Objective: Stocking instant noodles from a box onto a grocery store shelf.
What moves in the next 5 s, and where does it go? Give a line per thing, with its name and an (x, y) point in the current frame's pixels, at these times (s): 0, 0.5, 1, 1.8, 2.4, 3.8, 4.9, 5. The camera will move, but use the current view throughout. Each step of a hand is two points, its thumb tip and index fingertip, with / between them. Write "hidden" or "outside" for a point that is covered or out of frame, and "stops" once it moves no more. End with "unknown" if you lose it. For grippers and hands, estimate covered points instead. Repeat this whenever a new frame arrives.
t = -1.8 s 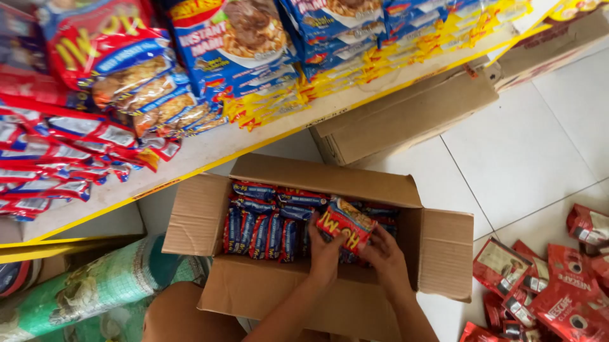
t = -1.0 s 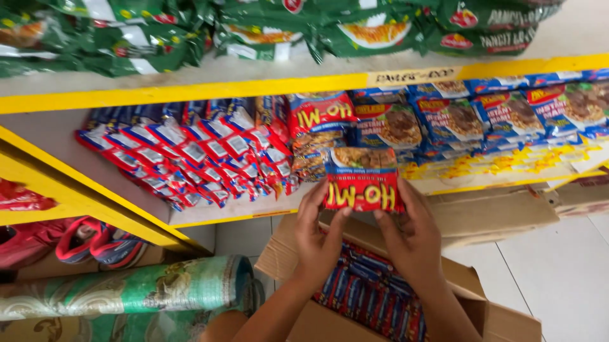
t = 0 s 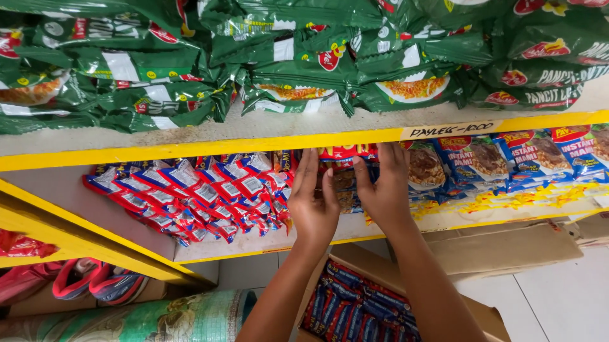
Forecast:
red and blue Ho-Mi noodle packet: (344, 152) (332, 145) stops
red and blue Ho-Mi noodle packet: hidden hidden hidden (377, 309) (396, 325) (92, 205) (80, 175) (70, 178)
left hand: (327, 170)/(314, 148) (357, 218)/(348, 193) (415, 311)/(418, 303) (380, 321)/(385, 319) (402, 339)/(406, 337) (133, 245)/(87, 222) (99, 216)/(69, 195) (79, 222)/(52, 203)
right hand: (356, 159)/(373, 138) (402, 209)/(417, 182) (433, 309)/(435, 293) (390, 326)/(390, 309) (427, 341)/(414, 333) (117, 249)/(107, 197) (86, 175)/(92, 155) (79, 179)/(89, 151)

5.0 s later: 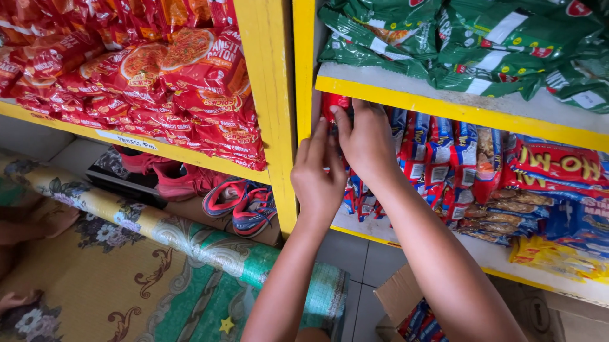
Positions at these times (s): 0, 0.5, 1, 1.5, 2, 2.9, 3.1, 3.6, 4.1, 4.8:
red and blue Ho-Mi noodle packet: hidden hidden hidden outside outside (492, 308) (481, 278) (398, 152) (357, 123) (357, 116)
left hand: (329, 141)/(323, 119) (361, 181)/(345, 153) (469, 301)/(467, 285) outside outside (475, 322)/(463, 296) (466, 300)/(451, 280) (390, 197)/(368, 184) (361, 156)/(340, 127) (359, 149)/(354, 121)
right hand: (335, 108)/(348, 89) (395, 182)/(422, 149) (508, 318)/(528, 300) outside outside (529, 330)/(517, 315) (500, 311)/(524, 283) (409, 200)/(427, 162) (375, 143)/(382, 113) (363, 120)/(371, 102)

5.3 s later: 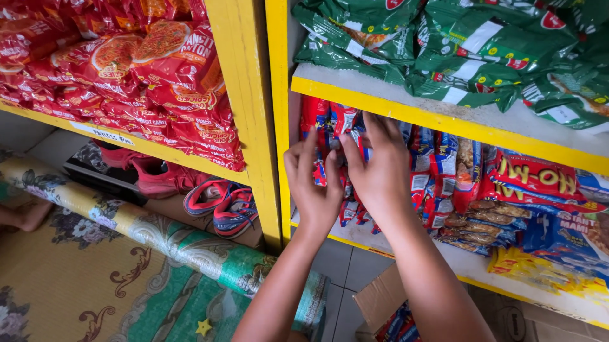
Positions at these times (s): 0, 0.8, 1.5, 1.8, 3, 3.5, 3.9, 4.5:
red and blue Ho-Mi noodle packet: hidden hidden hidden outside (391, 133) (360, 119) (359, 125) (384, 127)
left hand: (330, 154)/(313, 128) outside/(440, 324) outside outside (387, 166)/(370, 142) (359, 131)/(348, 110) (360, 117)/(344, 103) (367, 146)/(362, 120)
right hand: (344, 135)/(363, 105) (468, 330)/(477, 316) outside outside (400, 170)/(417, 130) (368, 136)/(381, 102) (372, 122)/(374, 109) (404, 145)/(423, 118)

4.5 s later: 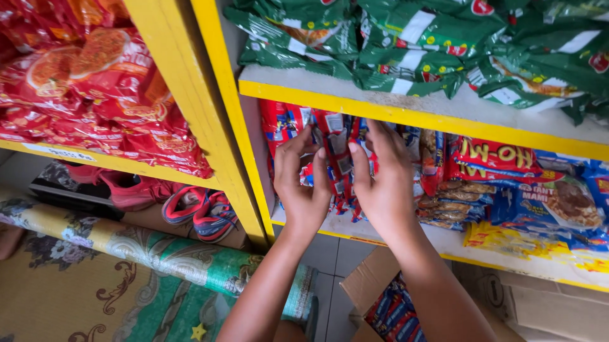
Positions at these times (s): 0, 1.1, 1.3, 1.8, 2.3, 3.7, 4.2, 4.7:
red and blue Ho-Mi noodle packet: hidden (425, 336) outside (434, 339) (464, 283) (333, 119) (344, 118) (344, 118)
left hand: (319, 152)/(308, 127) outside outside outside/(428, 341) (442, 325)/(450, 286) (333, 115)/(322, 112) (341, 160)/(326, 147) (406, 307)/(408, 295)
right hand: (355, 146)/(369, 117) outside outside outside (450, 336)/(464, 293) (348, 118)/(350, 106) (371, 151)/(393, 120) (422, 306)/(436, 285)

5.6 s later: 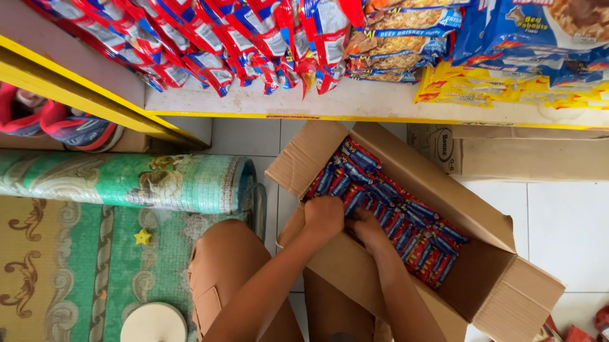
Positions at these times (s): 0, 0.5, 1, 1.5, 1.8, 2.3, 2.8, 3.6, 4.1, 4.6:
red and blue Ho-Mi noodle packet: (353, 200) (364, 196) (295, 120) hidden hidden outside hidden hidden hidden hidden
red and blue Ho-Mi noodle packet: hidden hidden hidden hidden hidden hidden hidden (344, 199) (340, 182) (397, 132)
left hand: (336, 215)/(334, 215) (346, 223)/(354, 203) (310, 176)/(292, 151) outside outside outside outside (332, 209)/(327, 204) (334, 210)/(335, 203) (364, 204)/(385, 160)
right hand: (347, 221)/(353, 208) (359, 220)/(354, 207) (328, 180)/(351, 112) outside outside outside outside (348, 209)/(348, 191) (343, 211)/(338, 202) unknown

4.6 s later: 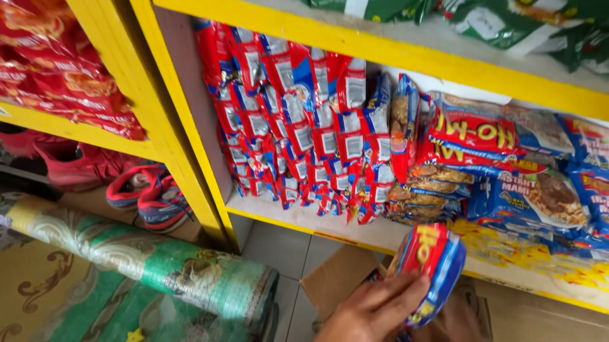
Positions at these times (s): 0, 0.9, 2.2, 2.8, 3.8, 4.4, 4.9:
red and blue Ho-Mi noodle packet: (430, 271) (394, 105) (378, 99) hidden hidden hidden (365, 92)
red and blue Ho-Mi noodle packet: hidden hidden hidden hidden (368, 330) (402, 323) (435, 188)
left hand: (400, 327)/(422, 288) (372, 124)/(366, 76) (351, 146)/(351, 107) (381, 288)/(389, 262) (374, 340)/outside outside/(368, 304) (413, 242)/(410, 200)

